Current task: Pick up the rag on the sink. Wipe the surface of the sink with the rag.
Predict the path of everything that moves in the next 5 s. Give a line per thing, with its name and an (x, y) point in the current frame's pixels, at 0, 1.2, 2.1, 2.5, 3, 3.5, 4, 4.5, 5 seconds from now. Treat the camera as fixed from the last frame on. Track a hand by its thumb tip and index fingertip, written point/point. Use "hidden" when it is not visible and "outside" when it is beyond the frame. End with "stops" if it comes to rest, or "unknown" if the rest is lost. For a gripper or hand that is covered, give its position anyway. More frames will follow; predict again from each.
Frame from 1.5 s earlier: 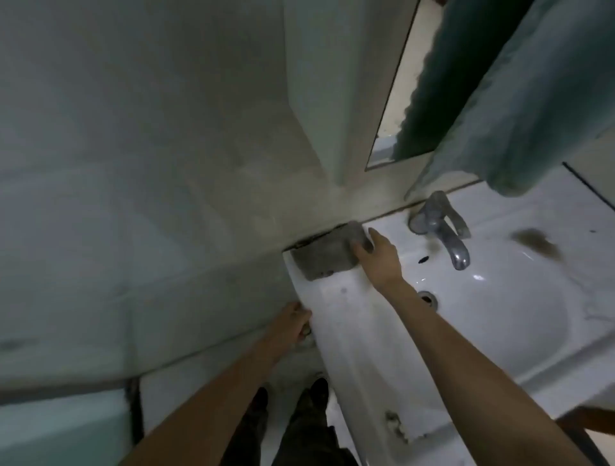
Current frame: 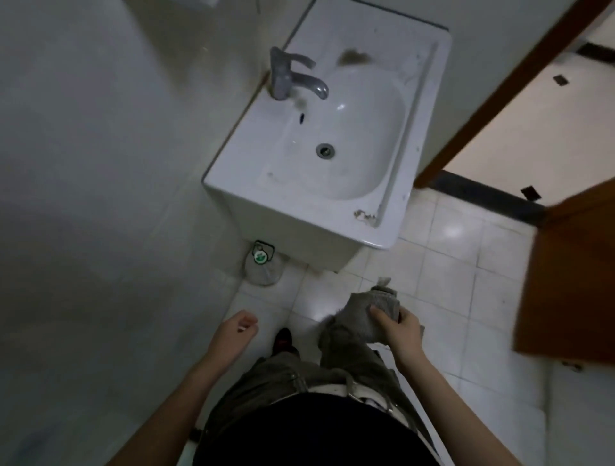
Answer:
gray rag: (369, 312) (568, 280) (563, 101) (502, 75) outside outside (317, 5) outside (366, 8)
left hand: (254, 331)/(258, 327) (409, 283)/(412, 284) (488, 171)/(493, 171) (461, 172)/(465, 171) (403, 80)/(399, 74) (368, 79)/(351, 83) (370, 71)/(350, 83) (373, 68)/(352, 84) (371, 76)/(353, 86)
right hand: (373, 308)/(374, 306) (577, 277)/(575, 276) (568, 95)/(566, 102) (501, 66)/(504, 70) outside outside (316, 19)/(308, 7) (330, 3)/outside (368, 15)/(360, 6)

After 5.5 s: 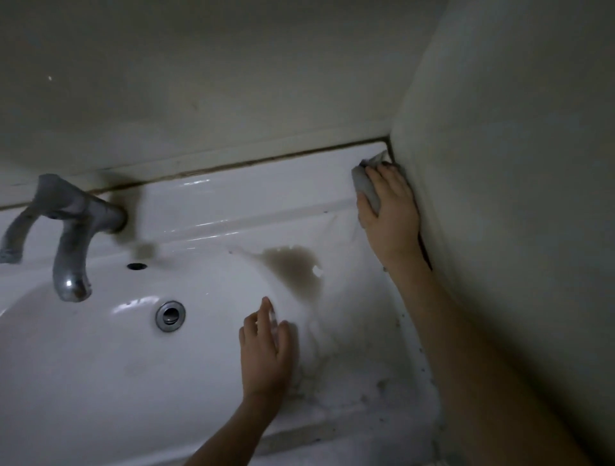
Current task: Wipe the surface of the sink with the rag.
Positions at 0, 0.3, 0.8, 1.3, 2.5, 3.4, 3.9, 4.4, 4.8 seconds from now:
gray rag: (373, 180) (423, 343) (409, 305) (307, 453) (303, 460) outside outside outside outside
left hand: (282, 323)/(266, 299) (282, 323)/(267, 299) (278, 325)/(271, 306) (277, 324)/(269, 304) (278, 321)/(267, 306) outside outside outside outside
right hand: (365, 194)/(374, 171) (408, 353)/(417, 321) (399, 318)/(405, 292) outside/(295, 437) outside/(299, 442) outside outside outside outside

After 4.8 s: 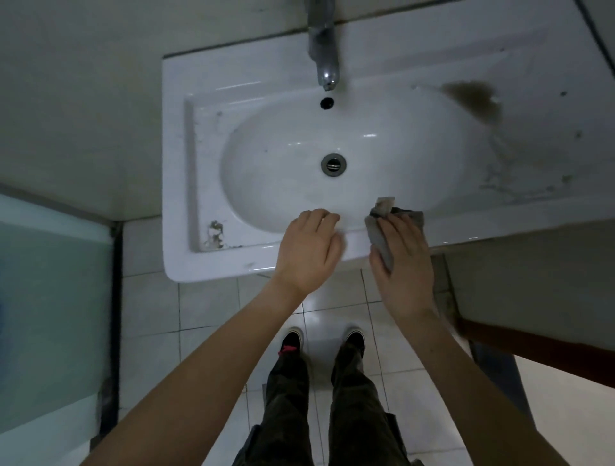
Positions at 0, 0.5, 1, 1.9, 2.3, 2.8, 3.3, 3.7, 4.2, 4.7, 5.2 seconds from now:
gray rag: (393, 230) (409, 225) (329, 236) (174, 256) (171, 110) (157, 107) (282, 50) (180, 94) (211, 178) (205, 114) (223, 228)
left hand: (334, 234)/(332, 225) (297, 256)/(298, 235) (198, 235)/(189, 207) (166, 229)/(178, 217) (164, 224)/(179, 214) (166, 227)/(178, 219) (166, 227)/(167, 211) (167, 228)/(176, 214) (165, 225)/(174, 208) (168, 231)/(184, 226) (165, 228)/(174, 217)
right hand: (376, 245)/(384, 218) (391, 242)/(399, 213) (308, 253)/(322, 229) (170, 284)/(165, 253) (174, 124)/(167, 104) (171, 119)/(154, 112) (278, 64)/(282, 44) (189, 112)/(176, 94) (218, 207)/(199, 189) (204, 125)/(199, 118) (237, 242)/(217, 237)

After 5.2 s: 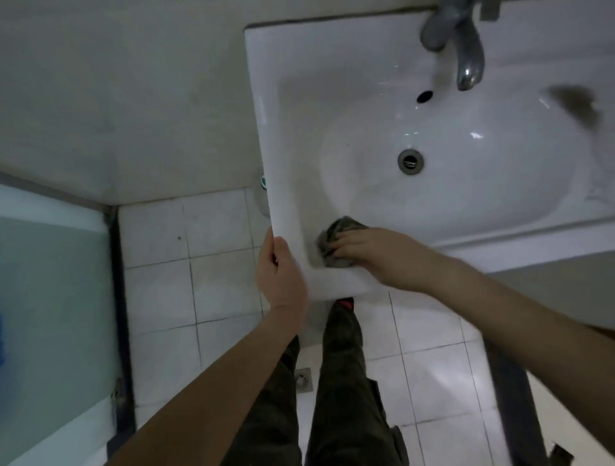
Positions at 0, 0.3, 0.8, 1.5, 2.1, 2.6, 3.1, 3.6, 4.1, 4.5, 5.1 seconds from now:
gray rag: (341, 241) (331, 246) (336, 247) (329, 246) (299, 105) (325, 103) (360, 237) (346, 240) (410, 239) (456, 232) (391, 237)
left hand: (275, 242)/(276, 227) (276, 240)/(276, 226) (276, 242)/(274, 227) (277, 242)/(275, 230) (278, 242)/(277, 223) (278, 243)/(279, 226) (281, 242)/(290, 232) (277, 243)/(279, 240) (280, 243)/(295, 235) (286, 246)/(295, 261) (293, 240)/(279, 227)
right hand: (360, 258)/(334, 251) (346, 262)/(326, 257) (353, 265)/(331, 257) (331, 261)/(317, 256) (303, 119)/(295, 116) (326, 115)/(316, 108) (373, 256)/(355, 256) (341, 261)/(331, 254) (404, 246)/(398, 245) (458, 241)/(438, 238) (393, 252)/(376, 241)

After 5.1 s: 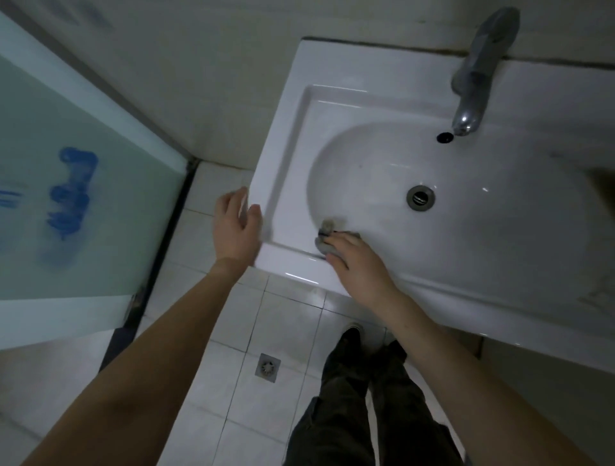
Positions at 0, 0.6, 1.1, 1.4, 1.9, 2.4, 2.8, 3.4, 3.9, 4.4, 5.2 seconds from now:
gray rag: (333, 241) (475, 278) outside outside outside (585, 168) outside outside (576, 164) (612, 219) (574, 144)
left hand: (252, 209)/(251, 197) (402, 290)/(392, 278) (396, 265)/(386, 286) (400, 260)/(386, 274) (401, 260)/(389, 262) (399, 261)/(386, 262) (385, 262)/(380, 265) (357, 267)/(355, 269) (401, 262)/(387, 265) stops
right hand: (328, 254)/(321, 240) (464, 282)/(455, 280) outside/(614, 317) outside outside (589, 180)/(579, 163) outside outside (573, 179)/(566, 163) (597, 238)/(586, 222) (566, 156)/(569, 136)

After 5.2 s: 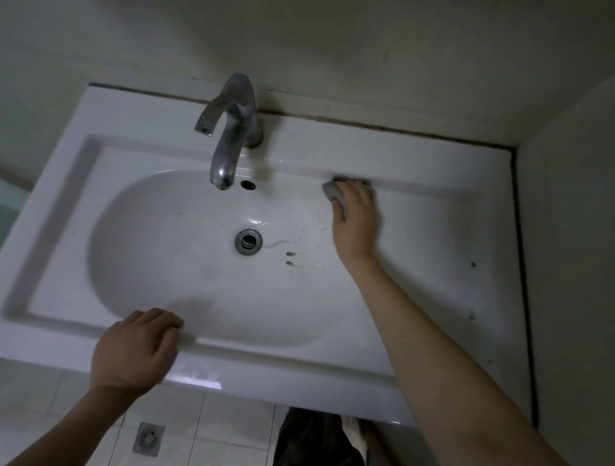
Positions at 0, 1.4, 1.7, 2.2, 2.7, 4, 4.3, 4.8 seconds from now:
gray rag: (343, 193) (439, 350) (273, 331) (436, 287) (325, 295) (286, 316) (301, 212) (224, 311)
right hand: (338, 204)/(339, 186) (436, 372)/(436, 342) (278, 355)/(270, 327) (434, 305)/(442, 280) (321, 310)/(312, 293) (283, 335)/(274, 327) (309, 227)/(299, 222) (230, 328)/(217, 311)

